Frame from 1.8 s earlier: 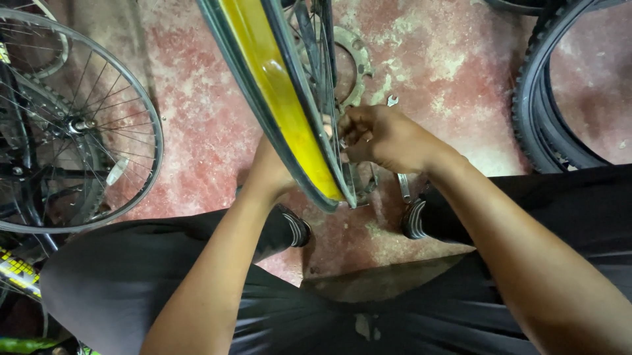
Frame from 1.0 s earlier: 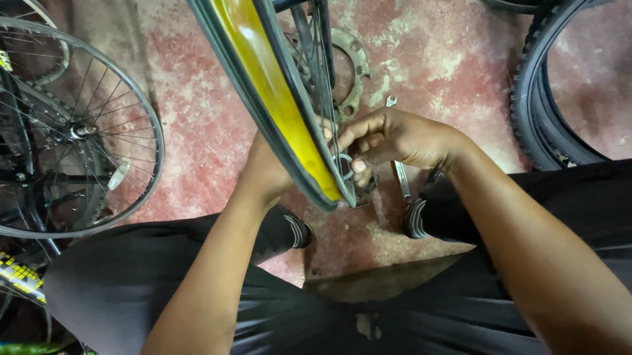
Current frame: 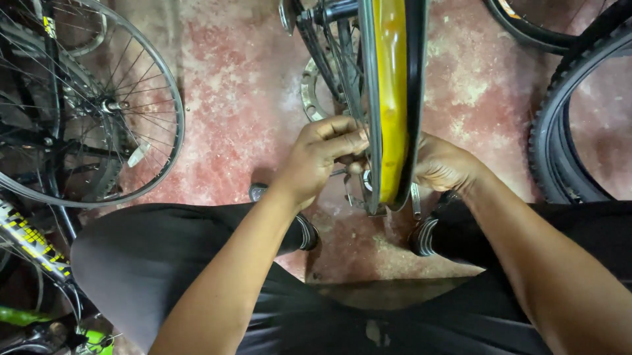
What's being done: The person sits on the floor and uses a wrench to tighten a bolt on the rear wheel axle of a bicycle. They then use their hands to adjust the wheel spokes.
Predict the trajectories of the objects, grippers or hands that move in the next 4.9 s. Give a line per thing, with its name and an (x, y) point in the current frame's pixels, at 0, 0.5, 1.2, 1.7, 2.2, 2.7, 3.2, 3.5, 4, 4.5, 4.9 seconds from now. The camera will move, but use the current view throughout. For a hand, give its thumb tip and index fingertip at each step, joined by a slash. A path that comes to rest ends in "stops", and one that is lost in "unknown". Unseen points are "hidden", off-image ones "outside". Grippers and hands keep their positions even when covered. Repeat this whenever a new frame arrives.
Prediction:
bicycle wheel with yellow rim tape: (380, 89) (386, 90) (377, 88) (382, 88) (372, 91) (346, 92) (338, 93) (335, 92) (329, 91) stops
small round silver spoke wrench: (369, 179) (374, 184) hidden hidden hidden hidden hidden hidden hidden hidden (411, 122)
left hand: (368, 138)/(362, 144) (372, 135)/(364, 146) (365, 139)/(365, 137) (367, 139)/(367, 138) (356, 148)/(361, 137) (351, 125)/(345, 120) (339, 111)/(339, 93) (331, 109)/(332, 90) (324, 113)/(326, 84) (331, 114)/(331, 90) (330, 109)/(329, 91)
right hand: (388, 183)/(379, 165) (384, 183)/(379, 173) (385, 180)/(386, 178) (386, 173)/(382, 171) (390, 159)/(380, 156) (391, 133)/(387, 114) (384, 132)/(386, 113) (381, 136)/(384, 116) (380, 137)/(383, 118) (393, 133)/(394, 128) (396, 126)/(395, 126)

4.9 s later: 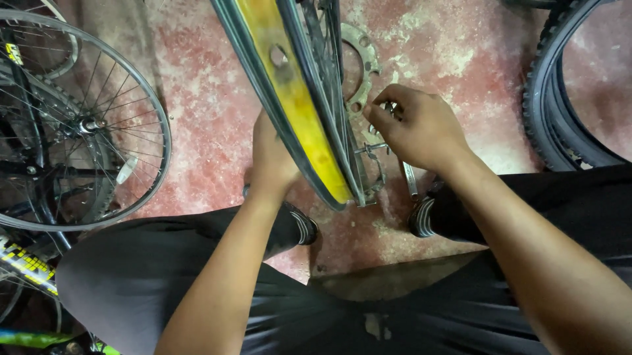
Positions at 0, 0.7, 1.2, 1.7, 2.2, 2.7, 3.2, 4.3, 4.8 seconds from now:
left hand: (303, 106)/(299, 88) (312, 110)/(306, 93) (315, 112)/(311, 95) (313, 112)/(310, 94) (310, 109)/(310, 93) (306, 109)/(308, 92) (303, 109)/(308, 92) (296, 110)/(305, 93) (296, 109)/(306, 92)
right hand: (373, 115)/(375, 114) (381, 135)/(371, 127) (368, 155)/(368, 141) (368, 149)/(367, 136) (368, 150)/(360, 145) (366, 150)/(358, 149) (367, 153)/(366, 154) (366, 153)/(360, 153) (365, 156)/(359, 150)

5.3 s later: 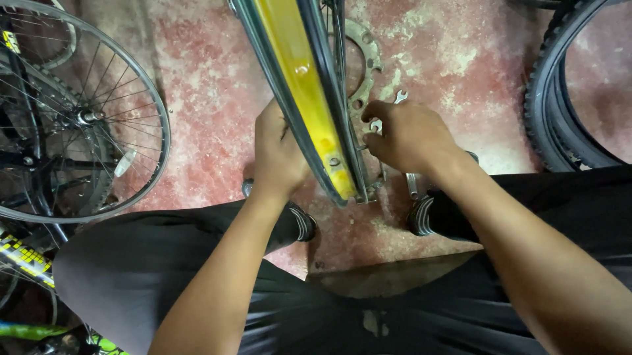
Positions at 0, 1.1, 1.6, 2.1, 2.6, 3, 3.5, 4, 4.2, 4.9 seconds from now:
bicycle wheel with yellow rim tape: (311, 89) (309, 88) (303, 87) (301, 84) (296, 84) (294, 84) (292, 87) (288, 88) (285, 89) (300, 89)
small round silver spoke wrench: hidden (393, 115) (388, 109) (382, 105) (376, 110) (373, 112) stops
left hand: (300, 112)/(316, 116) (279, 90)/(298, 83) (267, 92)/(294, 84) (287, 98)/(292, 75) (291, 95)/(292, 76) (281, 112)/(282, 102) (290, 125)/(290, 117) (296, 126)/(297, 119) (299, 127)/(300, 121) (309, 117)/(311, 112)
right hand: (368, 139)/(368, 124) (382, 126)/(384, 120) (377, 131)/(368, 110) (380, 125)/(366, 99) (372, 121)/(361, 98) (358, 126)/(358, 103) (358, 129)/(357, 108) stops

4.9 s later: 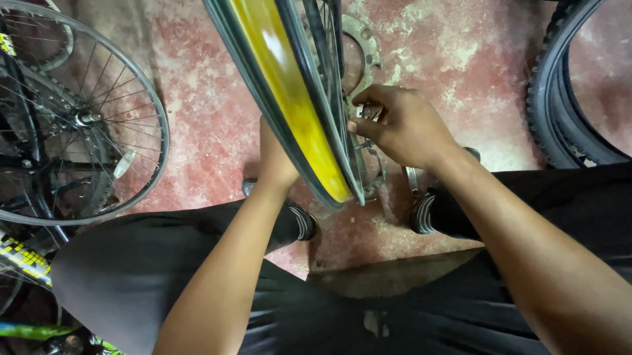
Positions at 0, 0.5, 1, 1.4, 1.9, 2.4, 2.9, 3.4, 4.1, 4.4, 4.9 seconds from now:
bicycle wheel with yellow rim tape: (296, 89) (297, 92) (372, 87) (384, 67) (376, 74) (362, 101) (308, 108) (293, 115) (272, 105) (272, 103) (291, 105)
small round silver spoke wrench: (367, 112) (364, 114) (359, 134) (355, 149) (361, 156) (360, 160) (358, 164) (356, 169) (349, 163) stops
left hand: (306, 117)/(307, 111) (319, 104)/(320, 99) (324, 111)/(324, 107) (326, 120)/(331, 113) (326, 118)/(335, 110) (315, 123)/(322, 127) (315, 140)/(316, 132) (333, 153)/(324, 137) (334, 147)/(331, 133) (331, 145)/(328, 131) (322, 146)/(322, 133)
right hand: (353, 127)/(355, 108) (349, 131)/(353, 106) (360, 132)/(355, 123) (355, 155)/(357, 138) (363, 153)/(360, 140) (367, 145)/(363, 146) (361, 136)/(344, 136) (355, 147)/(342, 140) (346, 156)/(334, 150) (352, 153)/(341, 144) (347, 158)/(342, 148)

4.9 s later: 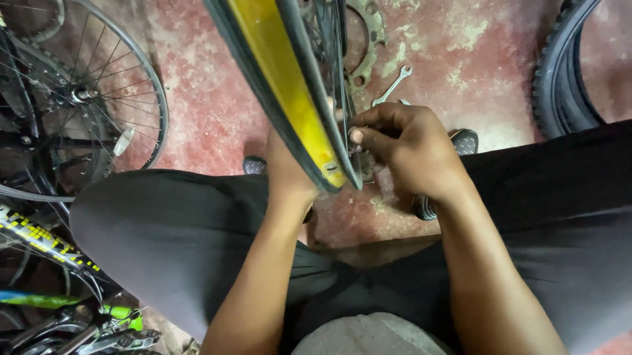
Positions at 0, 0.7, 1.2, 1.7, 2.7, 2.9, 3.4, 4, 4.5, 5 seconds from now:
bicycle wheel with yellow rim tape: (300, 84) (392, 70) (368, 56) (372, 57) (366, 61) (365, 63) (367, 64) (361, 68) (364, 66) (354, 74)
small round silver spoke wrench: (357, 146) (360, 151) (360, 141) (356, 151) (368, 145) (368, 154) (374, 138) (369, 144) stops
left hand: (330, 128)/(331, 115) (341, 105)/(339, 101) (330, 108)/(334, 98) (323, 101)/(316, 90) (329, 102)/(340, 90) (333, 101)/(344, 95) (329, 104)/(339, 94) (332, 102)/(342, 93) (338, 99)/(347, 90) (329, 106)/(342, 95)
right hand: (357, 141)/(352, 131) (359, 145)/(366, 134) (363, 138)/(373, 132) (357, 141)/(359, 131) (377, 142)/(371, 127) (381, 153)/(383, 135) (391, 125)/(389, 108) (375, 138)/(362, 122) (373, 143)/(363, 121) (373, 133)/(370, 111)

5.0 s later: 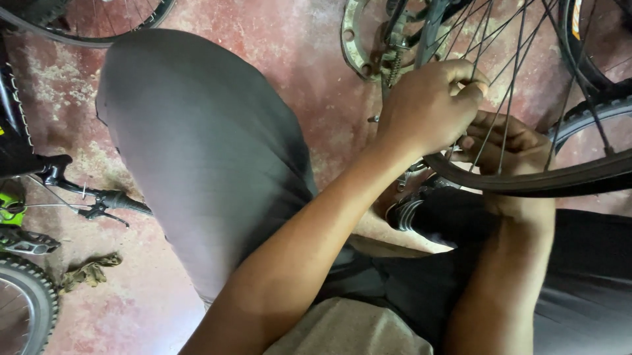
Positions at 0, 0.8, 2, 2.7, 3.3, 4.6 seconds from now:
small round silver spoke wrench: (456, 148) (453, 146) (445, 143) (443, 140) (442, 142) (464, 134)
left hand: (476, 92)/(480, 89) (475, 91)/(479, 86) (468, 87)/(470, 85) (471, 86)/(471, 86) (470, 87)/(470, 83) (470, 85)/(468, 80)
right hand: (469, 137)/(472, 116) (466, 128)/(466, 116) (458, 134)/(458, 114) (450, 131)/(452, 117) (450, 139)/(450, 113) (474, 130)/(481, 118)

